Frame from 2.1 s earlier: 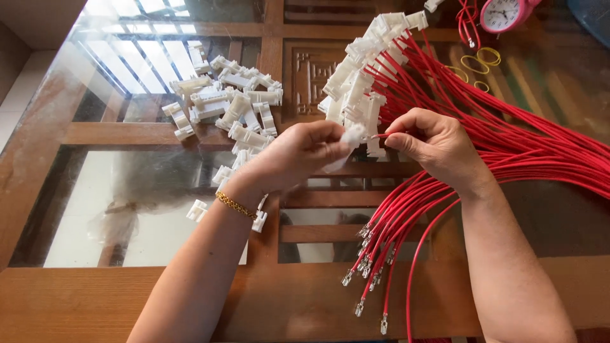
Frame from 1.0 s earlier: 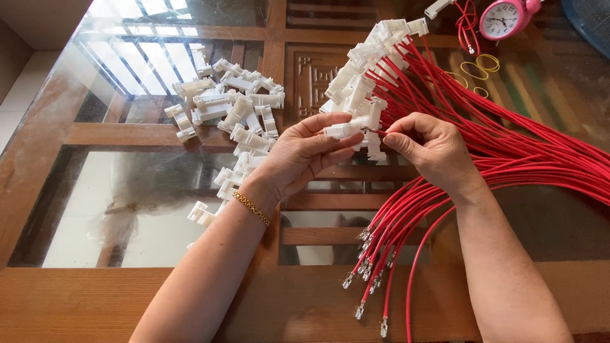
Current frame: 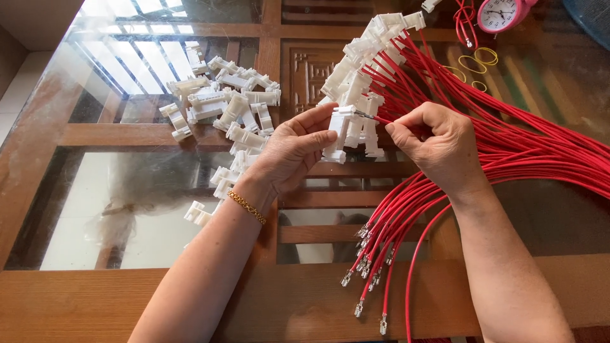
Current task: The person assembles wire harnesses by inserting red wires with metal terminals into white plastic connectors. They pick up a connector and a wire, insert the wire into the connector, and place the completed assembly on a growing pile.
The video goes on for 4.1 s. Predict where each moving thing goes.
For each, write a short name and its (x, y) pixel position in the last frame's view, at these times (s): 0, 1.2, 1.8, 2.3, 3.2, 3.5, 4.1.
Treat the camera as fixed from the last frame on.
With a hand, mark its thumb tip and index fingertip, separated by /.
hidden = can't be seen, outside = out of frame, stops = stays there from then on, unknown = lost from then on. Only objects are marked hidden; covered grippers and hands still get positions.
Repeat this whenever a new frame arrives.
white plastic connector: (339, 134) (338, 129) (340, 130) (337, 130) (340, 129) (345, 134) (371, 118)
red wire with metal terminal: (383, 120) (379, 124) (378, 124) (376, 124) (373, 124) (370, 126) (390, 95)
left hand: (335, 135)/(334, 104) (341, 135)/(336, 104) (343, 137)/(337, 106) (346, 135)/(336, 101) (346, 132)/(334, 105) (353, 140)/(342, 111) (337, 117)/(328, 86)
right hand: (389, 124)/(393, 124) (383, 124)/(383, 124) (384, 121)/(386, 126) (381, 123)/(385, 123) (379, 125)/(383, 125) (372, 127)/(376, 127) (401, 96)/(394, 87)

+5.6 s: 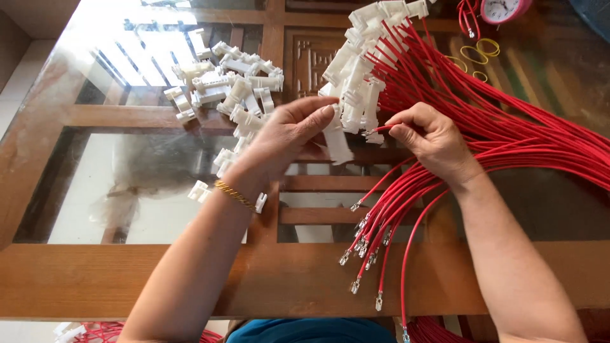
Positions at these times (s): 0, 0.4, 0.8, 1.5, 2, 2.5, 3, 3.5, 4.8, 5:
white plastic connector: (335, 141) (346, 147) (346, 128) (340, 134) (345, 140) (347, 140) (349, 142) (348, 142) (354, 145) (356, 146)
left hand: (332, 111)/(337, 102) (337, 128)/(345, 118) (336, 130)/(339, 112) (337, 130)/(340, 113) (349, 141)/(346, 110) (353, 147)/(346, 110) (356, 151)/(351, 111) (354, 152)/(350, 114) (358, 155)/(355, 118) (360, 157)/(356, 120)
right hand: (388, 126)/(386, 120) (381, 134)/(382, 128) (389, 131)/(388, 127) (388, 134)/(389, 129) (390, 131)/(394, 130) (390, 132)/(392, 134) (387, 133)/(391, 139) (389, 134)/(392, 138) (383, 136)/(386, 134) (384, 136)/(387, 134)

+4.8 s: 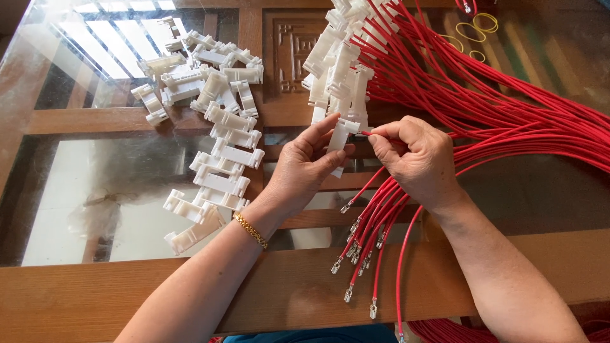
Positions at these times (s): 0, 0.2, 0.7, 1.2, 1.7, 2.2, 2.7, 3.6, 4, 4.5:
red wire with metal terminal: (367, 132) (367, 133) (372, 124) (377, 44) hidden hidden hidden hidden hidden hidden
white plastic connector: (237, 154) (237, 154) (237, 154) hidden hidden hidden (259, 150) (330, 150) (330, 146) (329, 132)
red wire with metal terminal: (361, 192) (361, 192) (361, 192) (361, 192) (361, 197) (365, 136) (350, 154) (367, 135) (365, 135) (364, 140)
left hand: (345, 155)/(339, 113) (347, 157)/(341, 116) (352, 154)/(342, 109) (243, 119)/(254, 111) (253, 171)/(252, 152) (263, 158)/(248, 147) (265, 168)/(269, 146) (324, 130)/(336, 130) (316, 127)/(328, 118) (300, 122)/(323, 112)
right hand: (371, 134)/(373, 132) (371, 134)/(374, 132) (373, 125)/(374, 119) (376, 73)/(380, 42) (366, 195)/(363, 195) (367, 137)/(363, 135) (356, 152)/(354, 150) (373, 135)/(373, 131) (373, 137)/(371, 134) (367, 142)/(364, 138)

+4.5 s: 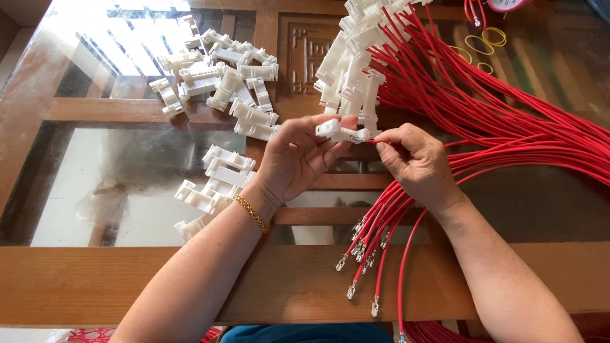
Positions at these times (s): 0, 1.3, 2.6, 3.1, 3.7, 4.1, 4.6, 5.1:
white plastic connector: (340, 131) (340, 151) (342, 162) (343, 159) (346, 159) (352, 145) (401, 12) hidden
red wire with metal terminal: (373, 141) (377, 139) (369, 148) (370, 144) (370, 142) (376, 132) (427, 28) hidden
left hand: (313, 120)/(335, 112) (341, 144)/(336, 111) (353, 146)/(346, 130) (353, 144)/(346, 126) (355, 144)/(350, 126) (351, 134)/(345, 110) (242, 108)/(254, 88) (276, 147)/(283, 124)
right hand: (376, 144)/(374, 139) (383, 138)/(384, 141) (375, 144)/(377, 151) (376, 143)/(377, 147) (372, 142)/(373, 146) (379, 130)/(376, 129) (426, 34)/(428, 37) (390, 194)/(379, 189)

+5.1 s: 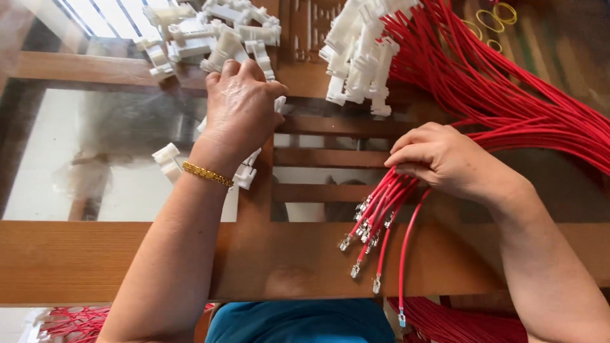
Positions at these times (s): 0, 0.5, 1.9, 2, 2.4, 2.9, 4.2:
white plastic connector: (209, 196) (209, 196) (209, 196) (209, 196) (209, 196) (272, 139) (362, 114)
red wire with metal terminal: hidden hidden (399, 100) (391, 109) (397, 111) (409, 100) (405, 99)
red wire with metal terminal: hidden hidden (425, 110) (413, 120) (423, 122) (437, 115) (440, 125)
left hand: (277, 119)/(286, 93) (239, 148)/(236, 96) (278, 106)/(283, 83) (291, 114)/(289, 96) (232, 199)/(214, 156) (260, 164)/(266, 132) (354, 112)/(357, 95)
right hand: (398, 173)/(386, 167) (423, 226)/(409, 224) (389, 103)/(389, 97) (383, 112)/(382, 106) (396, 113)/(397, 108) (406, 105)/(408, 99) (404, 98)/(406, 99)

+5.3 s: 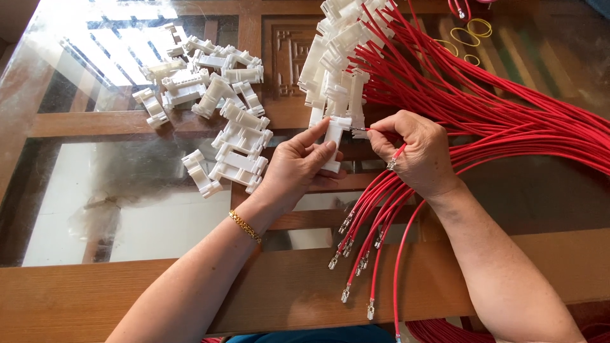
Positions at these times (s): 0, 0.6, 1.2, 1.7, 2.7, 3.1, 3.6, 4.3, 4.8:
white plastic connector: (333, 144) (342, 149) (347, 142) (355, 113) hidden hidden hidden hidden hidden
red wire with metal terminal: (368, 130) (364, 133) (368, 128) (376, 98) hidden hidden hidden hidden hidden
white plastic connector: (201, 173) (201, 173) (201, 173) (201, 173) (198, 182) (254, 135) (344, 114) (345, 115) (346, 122)
red wire with metal terminal: (399, 152) (395, 153) (395, 146) (402, 129) (414, 96) (398, 99) (384, 110) (388, 110) (390, 106)
left hand: (332, 143)/(329, 119) (344, 152)/(338, 124) (345, 147)/(338, 120) (310, 121)/(301, 85) (196, 192)/(181, 167) (245, 139)/(238, 95) (340, 111)/(331, 94) (338, 110)/(337, 116) (355, 132)/(346, 88)
right hand: (368, 131)/(373, 130) (365, 135)/(366, 136) (367, 127)/(370, 127) (379, 97)/(379, 97) (409, 103)/(405, 92) (397, 106)/(398, 111) (386, 112)/(388, 114) (390, 110)/(392, 109) (390, 109)/(396, 107)

